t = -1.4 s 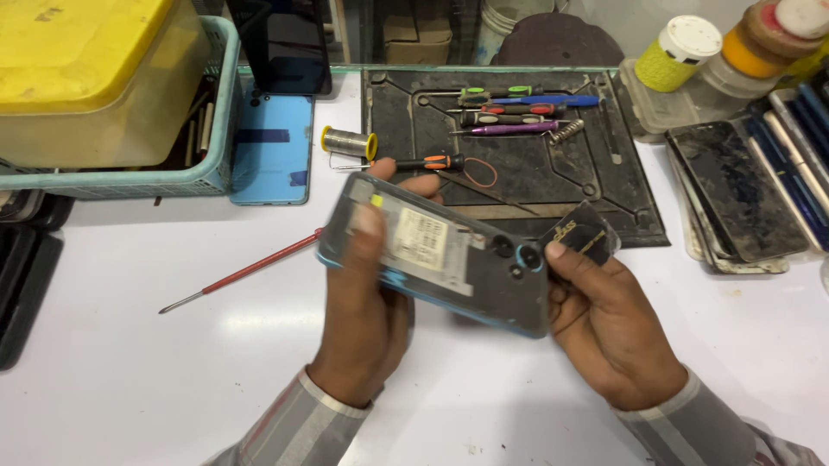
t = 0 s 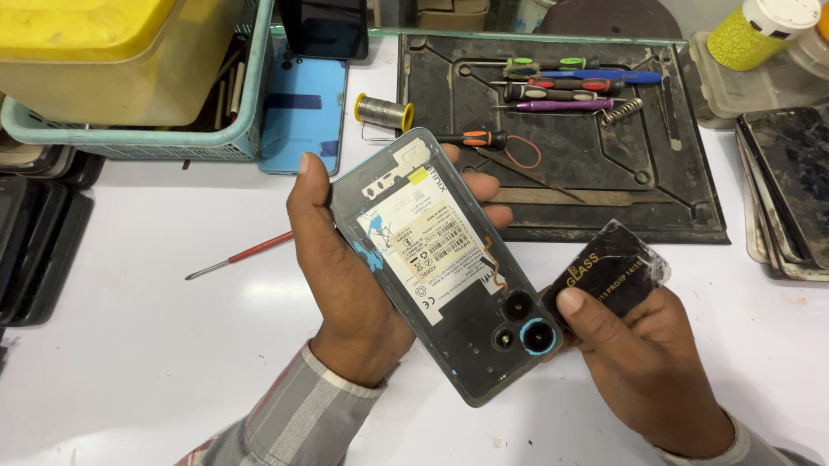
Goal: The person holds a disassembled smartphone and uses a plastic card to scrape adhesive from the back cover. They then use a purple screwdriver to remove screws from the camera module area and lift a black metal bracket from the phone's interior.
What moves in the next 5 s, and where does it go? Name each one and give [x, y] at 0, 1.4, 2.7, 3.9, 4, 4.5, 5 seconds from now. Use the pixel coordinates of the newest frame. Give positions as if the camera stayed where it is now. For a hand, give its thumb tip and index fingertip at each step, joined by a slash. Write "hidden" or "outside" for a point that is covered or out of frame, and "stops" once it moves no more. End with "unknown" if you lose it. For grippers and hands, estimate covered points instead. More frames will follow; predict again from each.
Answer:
blue-edged smartphone body: [444, 265] [475, 292] [498, 315] [507, 338] [509, 340] [510, 346] [510, 352]
translucent phone back cover: [444, 264] [475, 290] [499, 314] [509, 337] [510, 339] [512, 345] [513, 351]
black plastic card with gold lettering: [609, 274] [609, 269] [611, 263] [621, 250] [623, 250] [630, 246] [635, 237]
left hand: [307, 164]/[450, 149] [364, 183]/[495, 185] [405, 192]/[526, 212] [442, 207]/[530, 232] [447, 209]/[536, 244] [460, 214]/[549, 249] [469, 218]/[547, 251]
right hand: [575, 298]/[556, 306] [578, 288]/[556, 303] [579, 284]/[556, 292] [580, 273]/[568, 295] [581, 270]/[569, 293] [588, 264]/[572, 288] [595, 258]/[580, 276]

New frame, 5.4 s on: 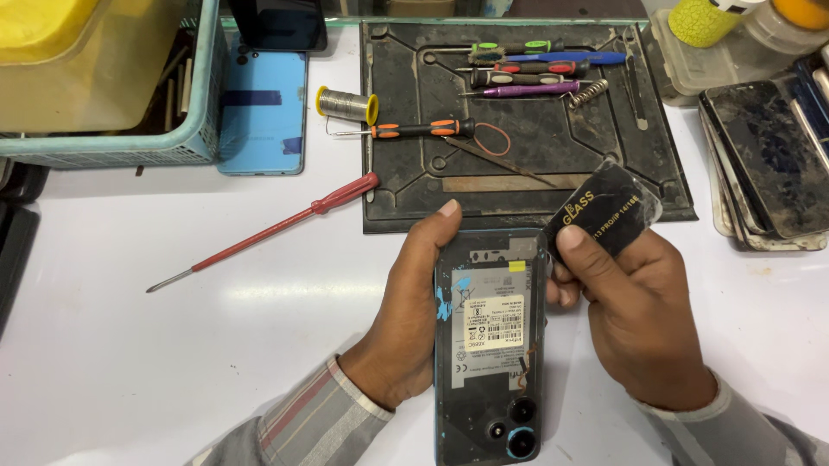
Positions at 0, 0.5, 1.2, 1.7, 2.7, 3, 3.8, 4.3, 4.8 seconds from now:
black plastic card with gold lettering: [604, 212] [605, 207] [588, 198] [575, 191] [539, 175] [541, 175] [564, 171] [562, 170] [655, 168]
left hand: [450, 209]/[528, 247] [463, 216]/[560, 263] [467, 213]/[550, 260] [476, 217]/[562, 275] [480, 223]/[560, 267] [478, 216]/[561, 265] [469, 203]/[548, 260] [468, 202]/[541, 237] [453, 197]/[553, 240]
right hand: [575, 234]/[558, 254] [586, 234]/[564, 244] [568, 231]/[549, 225] [559, 228]/[538, 228] [531, 217]/[512, 220] [531, 220]/[514, 216] [542, 224]/[525, 211] [537, 225]/[515, 200] [643, 183]/[611, 194]

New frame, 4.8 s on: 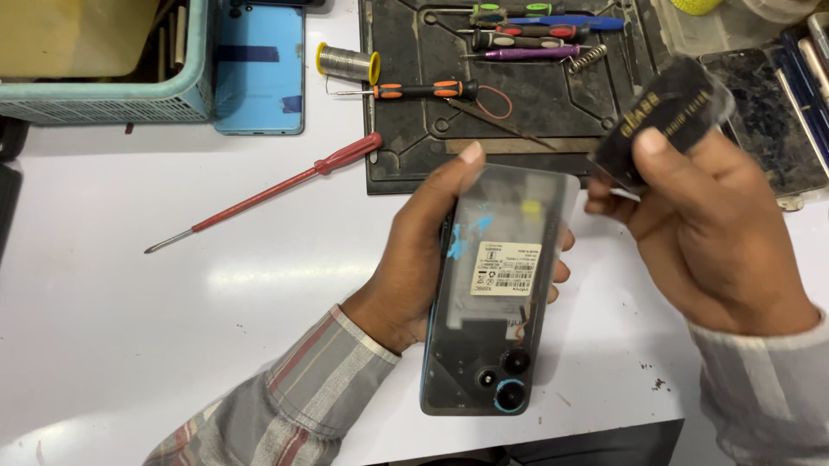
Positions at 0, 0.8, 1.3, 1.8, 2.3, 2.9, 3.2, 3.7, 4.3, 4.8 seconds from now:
blue-edged smartphone body: [492, 298] [478, 284] [477, 279] [470, 271] [461, 261] [459, 259] [458, 259] [457, 256] [453, 250] [450, 247]
translucent phone back cover: [499, 287] [480, 273] [478, 268] [469, 259] [459, 251] [457, 247] [457, 247] [456, 244] [451, 238] [448, 235]
black plastic card with gold lettering: [661, 122] [608, 209] [583, 230] [572, 259] [568, 269] [575, 276] [579, 279] [580, 284] [562, 280] [574, 280]
left hand: [465, 150]/[558, 197] [421, 137]/[530, 168] [412, 126]/[519, 173] [395, 124]/[515, 157] [383, 125]/[496, 138] [377, 123]/[490, 129] [375, 121]/[493, 128] [371, 120]/[488, 123] [370, 119]/[480, 119] [364, 122]/[470, 112]
right hand: [649, 136]/[616, 150] [600, 234]/[566, 230] [572, 257]/[531, 225] [562, 281]/[530, 290] [554, 291]/[525, 290] [553, 297]/[530, 305] [556, 303]/[533, 315] [557, 305]/[529, 313] [545, 301]/[528, 307] [555, 301]/[539, 310]

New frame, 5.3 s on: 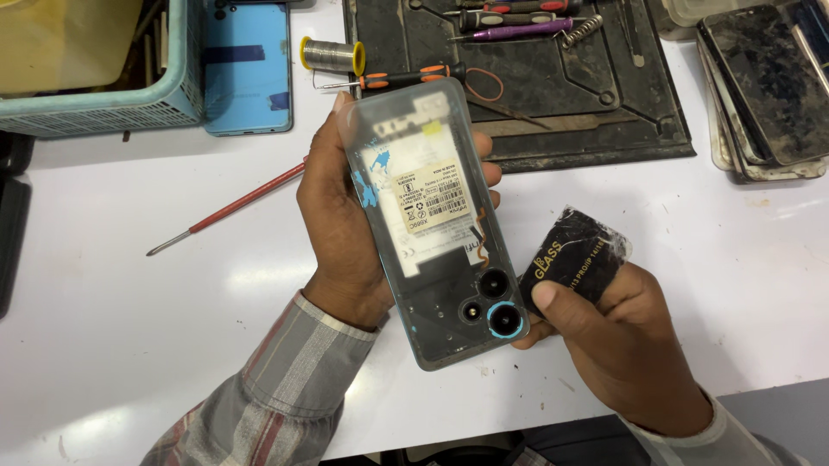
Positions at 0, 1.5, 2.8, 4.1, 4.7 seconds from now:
blue-edged smartphone body: [438, 233] [422, 217] [445, 231] [448, 239] [446, 233]
translucent phone back cover: [435, 223] [418, 203] [447, 219] [457, 229] [463, 228]
black plastic card with gold lettering: [574, 261] [582, 261] [587, 189] [547, 224] [547, 224]
left hand: [338, 110]/[445, 94] [298, 114]/[419, 93] [345, 105]/[468, 94] [391, 105]/[489, 127] [378, 97]/[471, 118]
right hand: [548, 293]/[534, 298] [560, 285]/[537, 287] [577, 221]/[550, 247] [514, 147]/[501, 158] [519, 150]/[511, 165]

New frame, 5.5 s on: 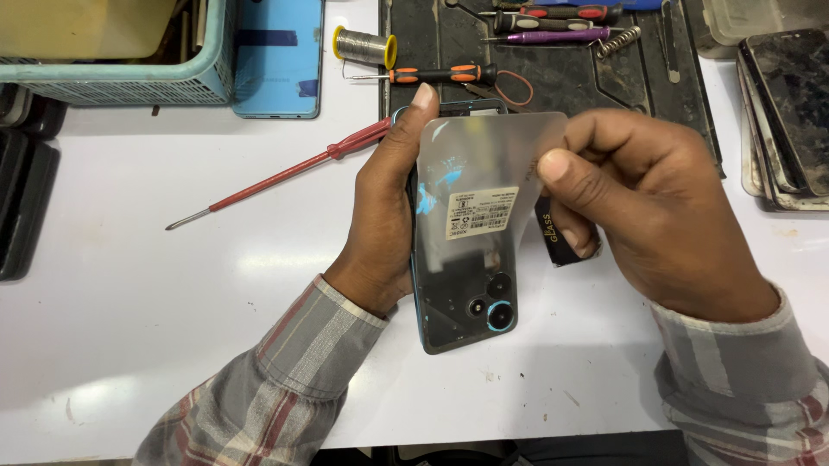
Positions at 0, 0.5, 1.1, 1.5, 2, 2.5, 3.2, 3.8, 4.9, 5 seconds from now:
blue-edged smartphone body: [460, 229] [454, 225] [448, 223] [446, 220] [445, 221] [444, 221] [442, 214] [447, 207] stops
translucent phone back cover: [481, 232] [465, 215] [469, 221] [471, 213] [475, 211] [474, 208] [504, 196] [580, 154] [728, 110] [754, 111]
left hand: [411, 101]/[493, 138] [393, 98]/[467, 106] [416, 101]/[490, 128] [414, 107]/[483, 114] [414, 102]/[488, 115] [403, 95]/[484, 109] [392, 94]/[484, 105] [379, 78]/[475, 107] [363, 71]/[460, 82] [362, 72]/[465, 87]
right hand: [554, 166]/[546, 187] [519, 228]/[508, 227] [515, 230]/[506, 238] [522, 226]/[509, 234] [525, 223]/[511, 232] [522, 219]/[512, 228] [550, 215]/[538, 222] [591, 182]/[571, 182] [742, 146]/[702, 126] [760, 149]/[733, 119]

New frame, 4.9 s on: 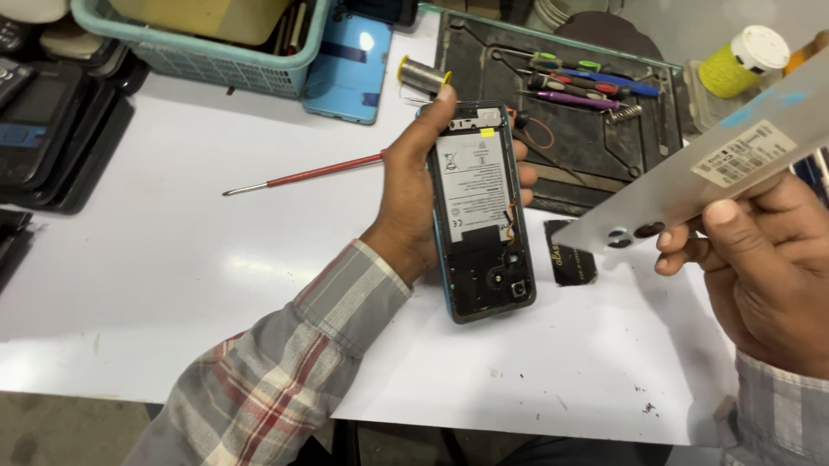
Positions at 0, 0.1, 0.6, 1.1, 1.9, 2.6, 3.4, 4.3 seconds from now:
blue-edged smartphone body: [479, 211] [482, 213] [483, 218] [477, 223] [473, 218] [477, 218] [487, 224] [478, 290]
translucent phone back cover: [712, 175] [731, 179] [702, 263] [654, 262] stops
purple screwdriver: [574, 100] [574, 100] [574, 100] [574, 100] [574, 100] [574, 100] [555, 104] [682, 133]
left hand: [438, 93]/[509, 117] [435, 93]/[513, 122] [439, 93]/[522, 118] [437, 99]/[514, 122] [432, 96]/[504, 119] [434, 101]/[499, 119] [444, 114]/[498, 130] [415, 217]/[430, 235]
right hand: [720, 204]/[691, 185] [732, 210]/[713, 185] [677, 266]/[703, 233] [677, 259]/[693, 254] [625, 285]/[616, 256] [630, 171]/[627, 148] [580, 120]/[587, 102] [680, 136]/[690, 137]

